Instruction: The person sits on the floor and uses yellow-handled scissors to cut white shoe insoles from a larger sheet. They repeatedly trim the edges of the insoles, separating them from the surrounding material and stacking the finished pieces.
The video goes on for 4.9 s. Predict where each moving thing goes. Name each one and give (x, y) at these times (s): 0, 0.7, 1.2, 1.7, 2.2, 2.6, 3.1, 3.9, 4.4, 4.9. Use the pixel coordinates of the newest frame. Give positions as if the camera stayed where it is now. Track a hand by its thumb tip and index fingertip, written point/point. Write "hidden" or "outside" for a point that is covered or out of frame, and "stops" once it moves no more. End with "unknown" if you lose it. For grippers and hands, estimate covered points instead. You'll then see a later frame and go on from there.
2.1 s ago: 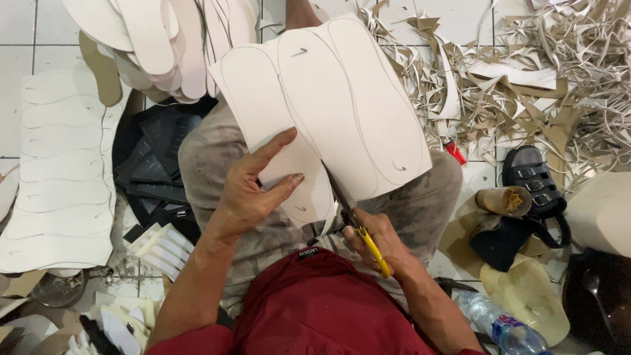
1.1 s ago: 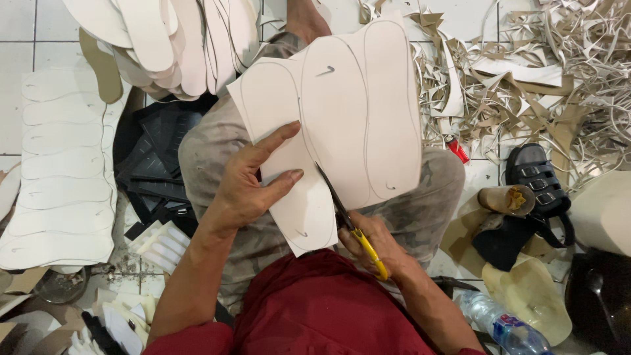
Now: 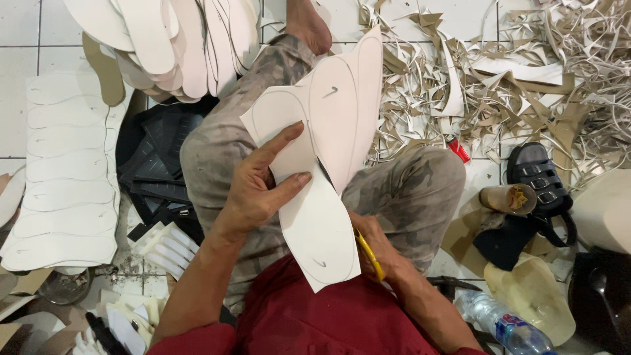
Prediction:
yellow-handled scissors: (363, 244) (333, 183) (332, 177) (340, 186) (336, 196) (340, 196) (343, 200) (351, 200) (357, 204) (363, 211)
white shoe insole: (306, 187) (318, 201) (321, 203) (328, 206) (312, 201) (318, 210) (306, 205) (298, 213) (285, 219) (274, 227)
white sheet with traced insole outlines: (345, 106) (359, 115) (357, 112) (368, 120) (323, 101) stops
left hand: (302, 176)/(293, 125) (309, 170)/(294, 126) (309, 171)/(293, 127) (318, 179)/(307, 131) (302, 171)/(298, 142) (313, 179)/(310, 151) (311, 176)/(310, 152) (317, 188)/(323, 164) (309, 190)/(321, 165) (302, 199)/(318, 175)
right hand: (341, 235)/(340, 238) (340, 245)/(337, 232) (335, 238)/(329, 221) (340, 227)/(329, 207) (332, 200)/(322, 203) (328, 216)/(316, 192) (340, 206)/(338, 214) (348, 205)/(346, 212) (354, 213)/(359, 217) (358, 219)/(370, 223)

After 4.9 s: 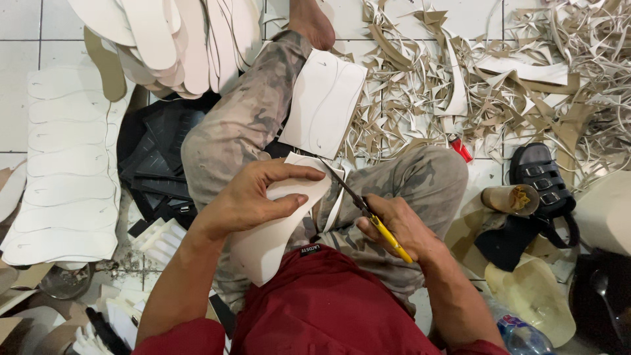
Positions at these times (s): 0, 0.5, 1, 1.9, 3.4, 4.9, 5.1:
yellow-handled scissors: (366, 210) (361, 208) (366, 211) (372, 198) (362, 205) (357, 210) (357, 210)
white shoe insole: (277, 225) (280, 226) (278, 229) (278, 106) (276, 120) (288, 119) (290, 120)
left hand: (305, 197)/(321, 173) (309, 204)/(327, 182) (310, 203)/(331, 184) (286, 153)/(238, 120) (325, 175)/(314, 136) (323, 171)/(312, 121) (323, 170)/(315, 122)
right hand: (360, 218)/(372, 222) (357, 225)/(363, 221) (361, 220)/(370, 225) (362, 206)/(359, 212) (361, 209)/(352, 219) (354, 218)/(354, 226) (354, 217)/(356, 225)

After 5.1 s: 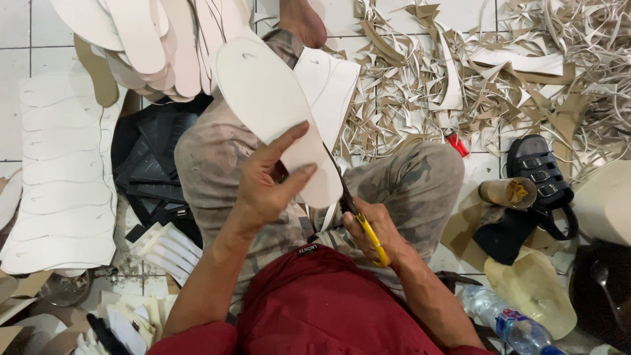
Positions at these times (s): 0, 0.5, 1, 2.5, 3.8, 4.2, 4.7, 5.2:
yellow-handled scissors: (353, 208) (357, 209) (360, 210) (357, 197) (358, 193) (357, 192) (361, 192) (365, 198)
white shoe insole: (279, 119) (290, 132) (302, 144) (317, 168) (316, 176) (312, 190) (309, 193) (298, 198)
left hand: (315, 169)/(304, 120) (315, 171)/(304, 124) (327, 182)/(319, 131) (326, 184)/(323, 140) (319, 179)/(319, 147) (321, 178)/(319, 143) (319, 183)/(320, 144) (312, 185)/(322, 148)
right hand: (350, 215)/(352, 223) (350, 217)/(340, 212) (347, 219)/(341, 208) (354, 204)/(340, 204) (357, 195)/(349, 210) (352, 204)/(344, 201) (356, 198)/(352, 207) (362, 202)/(363, 213)

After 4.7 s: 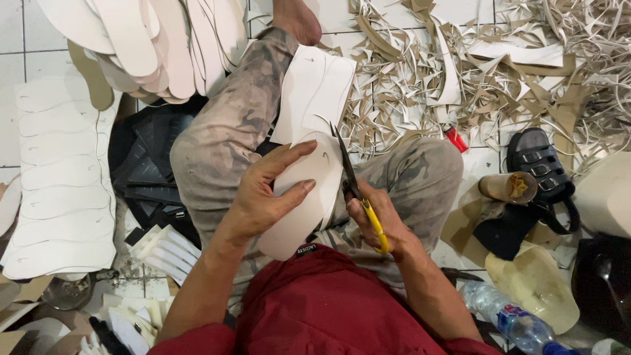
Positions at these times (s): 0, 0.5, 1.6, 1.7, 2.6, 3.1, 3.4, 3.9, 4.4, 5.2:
yellow-handled scissors: (357, 192) (362, 197) (348, 195) (344, 196) (354, 196) (358, 201) (358, 201) (358, 199) (358, 199) (374, 152)
white shoe insole: (303, 195) (292, 200) (257, 133) (263, 140) (249, 132) (243, 126) (244, 124) (259, 124) (271, 128) (119, 24)
left hand: (313, 184)/(313, 145) (306, 187)/(314, 149) (309, 156)/(292, 130) (317, 158)/(302, 134) (316, 162)/(306, 137) (309, 168)/(300, 139) (306, 173)/(300, 145) (315, 177)/(311, 149) (310, 190)/(309, 163) (111, 32)/(97, 25)
right hand: (352, 199)/(349, 207) (358, 202)/(359, 213) (345, 207)/(327, 213) (340, 209)/(319, 202) (353, 198)/(342, 211) (355, 207)/(355, 216) (356, 210)/(359, 219) (357, 205)/(350, 210) (354, 205)/(359, 212) (371, 149)/(367, 171)

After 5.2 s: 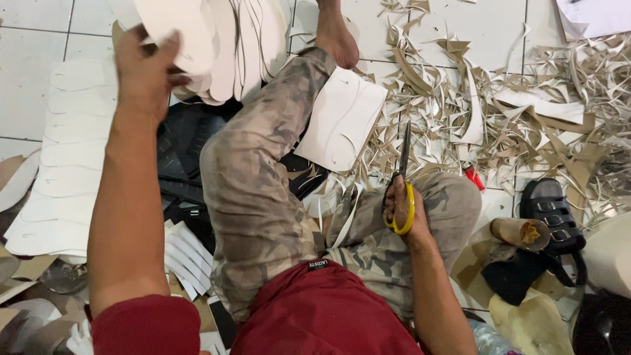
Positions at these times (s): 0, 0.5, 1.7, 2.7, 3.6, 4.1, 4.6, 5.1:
yellow-handled scissors: (401, 180) (397, 179) (395, 134) (403, 158) (365, 232) stops
white sheet with traced insole outlines: (341, 118) (341, 118) (341, 118) (323, 128) (343, 125) (339, 130) (345, 128) (337, 133)
left hand: (177, 33)/(163, 24) (241, 140)/(233, 129) (303, 148)/(303, 115) (321, 168)/(331, 144) (346, 186)/(336, 142) (333, 185)/(333, 142) (333, 184)/(332, 140) (324, 172)/(325, 135)
right hand: (399, 178)/(391, 198) (389, 175)/(382, 194) (389, 148)/(403, 152) (381, 159)/(394, 172) (363, 237)/(352, 244) (358, 242)/(365, 252) (361, 238)/(358, 242) (359, 244)/(363, 253)

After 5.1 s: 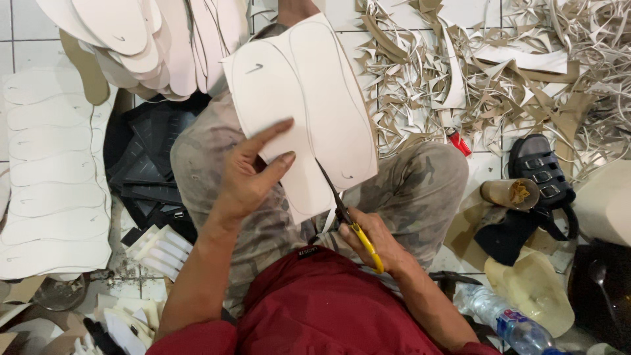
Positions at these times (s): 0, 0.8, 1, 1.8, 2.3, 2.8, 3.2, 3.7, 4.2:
yellow-handled scissors: (347, 216) (360, 231) (359, 231) (368, 247) (346, 196) (357, 205) (357, 206) (361, 201) (358, 189)
white sheet with traced insole outlines: (301, 113) (316, 119) (317, 119) (328, 126) (326, 146) (336, 157) (333, 157) (335, 164) (332, 171)
left hand: (292, 157)/(287, 117) (309, 170)/(295, 125) (312, 171)/(295, 129) (329, 183)/(320, 142) (313, 170)/(296, 125) (320, 177)/(308, 135) (317, 179)/(308, 138) (326, 189)/(324, 148) (326, 187)/(332, 154)
right hand: (345, 225)/(350, 233) (340, 228)/(349, 235) (338, 224)/(346, 228) (341, 229)/(338, 212) (348, 240)/(343, 218) (349, 227)/(346, 215) (356, 214)/(360, 223) (359, 206)/(353, 207) (354, 192)/(344, 194)

